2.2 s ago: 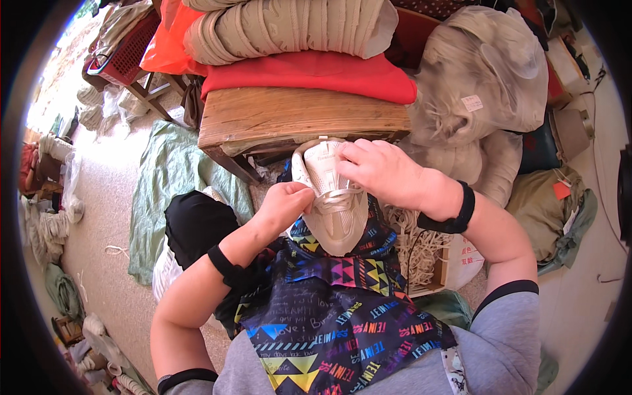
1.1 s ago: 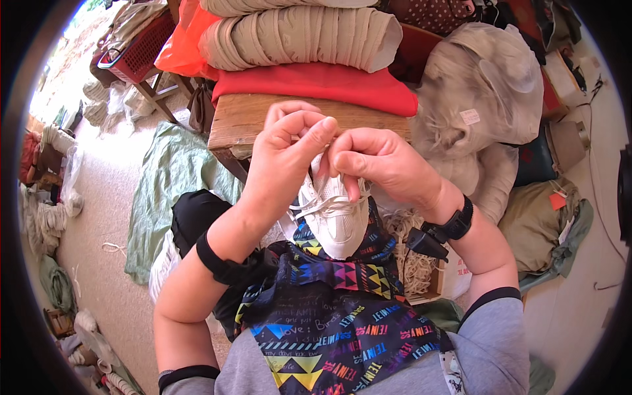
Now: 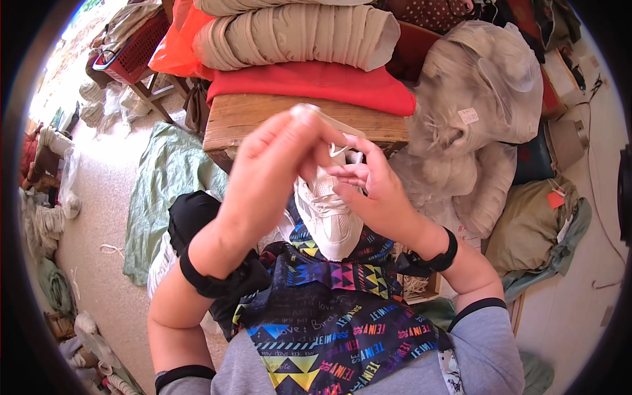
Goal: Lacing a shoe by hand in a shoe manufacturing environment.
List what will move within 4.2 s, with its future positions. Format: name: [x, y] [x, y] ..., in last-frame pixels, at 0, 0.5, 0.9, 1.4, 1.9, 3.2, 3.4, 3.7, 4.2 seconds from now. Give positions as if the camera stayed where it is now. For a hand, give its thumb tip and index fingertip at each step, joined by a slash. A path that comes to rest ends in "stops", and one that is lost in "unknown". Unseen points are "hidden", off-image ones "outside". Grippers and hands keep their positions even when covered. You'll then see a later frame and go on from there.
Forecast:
left hand: [308, 117]/[332, 140] [209, 122]/[224, 118] [148, 168]/[158, 157] [101, 190]/[106, 182] [266, 171]/[274, 169] [312, 197]/[306, 189] [305, 199]/[310, 181] [315, 201]/[307, 196] [314, 136]/[321, 155]
right hand: [338, 189]/[344, 144] [360, 135]/[350, 146] [407, 137]/[400, 137] [518, 137]/[514, 134] [404, 166]/[396, 170] [361, 187]/[357, 181] [357, 187]/[348, 173] [351, 192]/[355, 187] [336, 178]/[338, 172]

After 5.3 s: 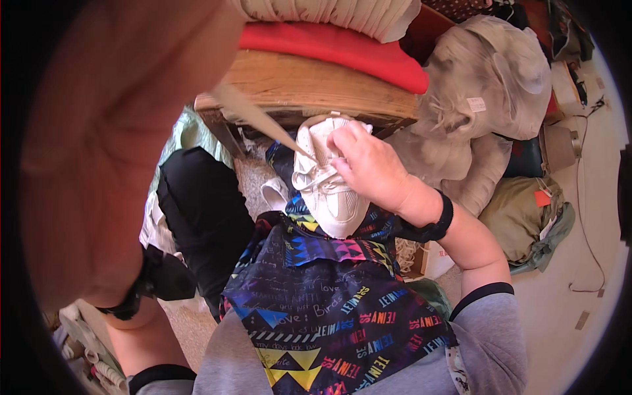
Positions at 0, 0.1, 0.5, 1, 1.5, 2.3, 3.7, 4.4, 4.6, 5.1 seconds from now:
white shoelace: [311, 163] [325, 152] [351, 168] [323, 180] [307, 167] [345, 171] [325, 170] [326, 167] [331, 167] [342, 166]
left hand: outside outside outside [190, 25]/outside [147, 82]/outside [271, 142]/[278, 138] [315, 165]/[314, 159] [312, 164]/[305, 162] [311, 157]/[304, 157] [321, 161]/[316, 160]
right hand: [336, 163]/[336, 147] [335, 158]/[334, 144] [332, 159]/[333, 145] [330, 161]/[331, 150] [324, 152]/[323, 146] outside [325, 152]/[331, 149] [320, 150]/[316, 148] [323, 142]/[317, 140] [341, 131]/[339, 126]

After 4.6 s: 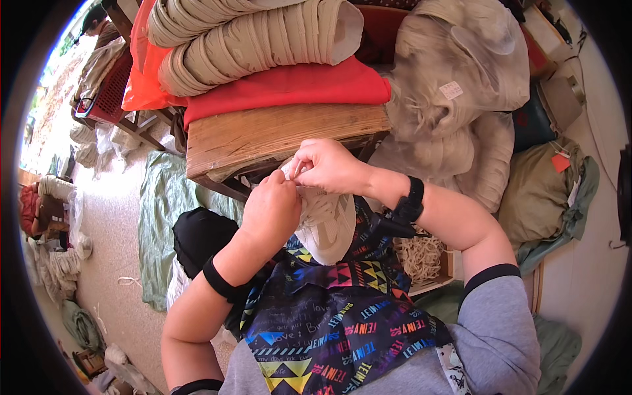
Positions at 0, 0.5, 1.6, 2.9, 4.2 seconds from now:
left hand: [295, 195]/[289, 196] [304, 196]/[299, 196] [310, 196]/[306, 193] [294, 236]/[292, 231] [294, 228]/[289, 206]
right hand: [300, 180]/[295, 178] [307, 168]/[307, 163] [331, 195]/[338, 190] [333, 191]/[334, 186] [460, 106]/[460, 109]

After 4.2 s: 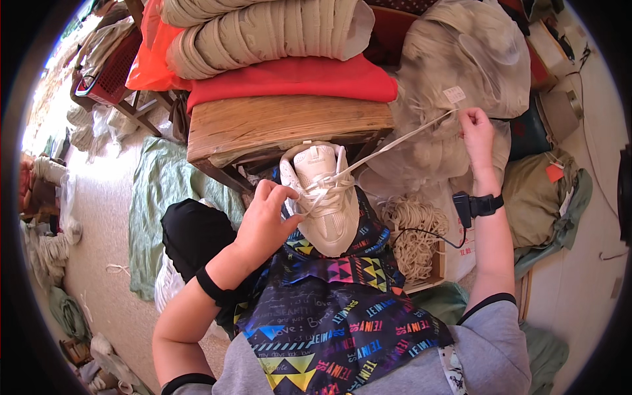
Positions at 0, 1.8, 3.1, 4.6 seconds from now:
white shoelace: [328, 187] [316, 188] [317, 194] [319, 193]
left hand: [295, 218]/[291, 196] [245, 166]/[253, 166] [300, 188]/[298, 181] [304, 197]/[300, 190]
right hand: [462, 111]/[462, 113] [345, 193]/[349, 188] [335, 188]/[336, 179] [329, 184]/[337, 175]

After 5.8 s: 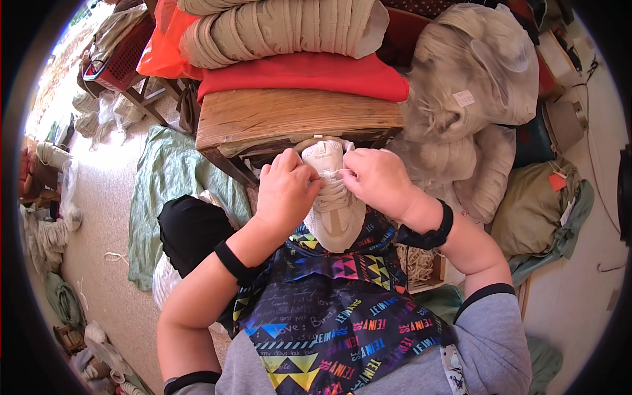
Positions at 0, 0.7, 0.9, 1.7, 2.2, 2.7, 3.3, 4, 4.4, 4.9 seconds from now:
left hand: [319, 181]/[312, 176] [311, 183]/[308, 175] [311, 183]/[311, 179] [288, 191]/[290, 180] [239, 188]/[239, 187] [159, 166]/[165, 165] [239, 166]/[235, 142] [294, 178]/[298, 181] [294, 182]/[300, 191] [299, 188]/[301, 200]
right hand: [343, 174]/[351, 171] [339, 176]/[344, 168] [341, 177]/[345, 170] [358, 171]/[357, 178] [363, 169]/[364, 170] [461, 146]/[457, 141] [393, 155]/[388, 152] [351, 173]/[354, 168] [350, 167]/[349, 161] [331, 166]/[340, 163]

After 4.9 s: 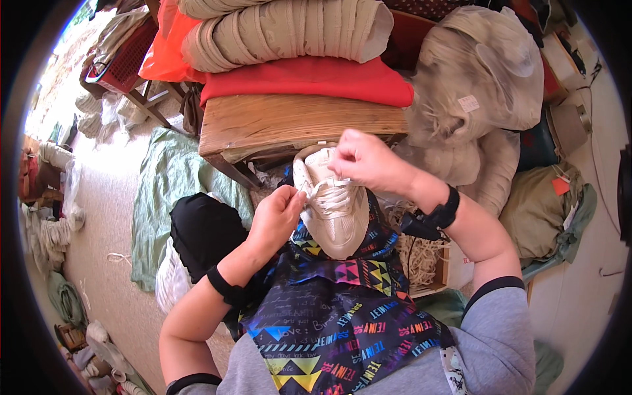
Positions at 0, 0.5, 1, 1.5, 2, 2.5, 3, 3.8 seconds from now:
white shoelace: [329, 195] [329, 193] [331, 191] [329, 191] [313, 192] [312, 195] [321, 194] [328, 162]
left hand: [302, 194]/[304, 206] [310, 197]/[306, 212] [304, 190]/[304, 176] [314, 176]/[308, 182] [274, 153]/[286, 168] [270, 163]/[281, 177] [288, 142]/[299, 133] [275, 139]/[283, 143]
right hand: [334, 172]/[343, 169] [344, 180]/[352, 174] [339, 166]/[342, 171] [342, 177]/[346, 173] [340, 209]/[341, 198] [338, 193]/[342, 184] [349, 134]/[335, 153] [389, 66]/[368, 62]

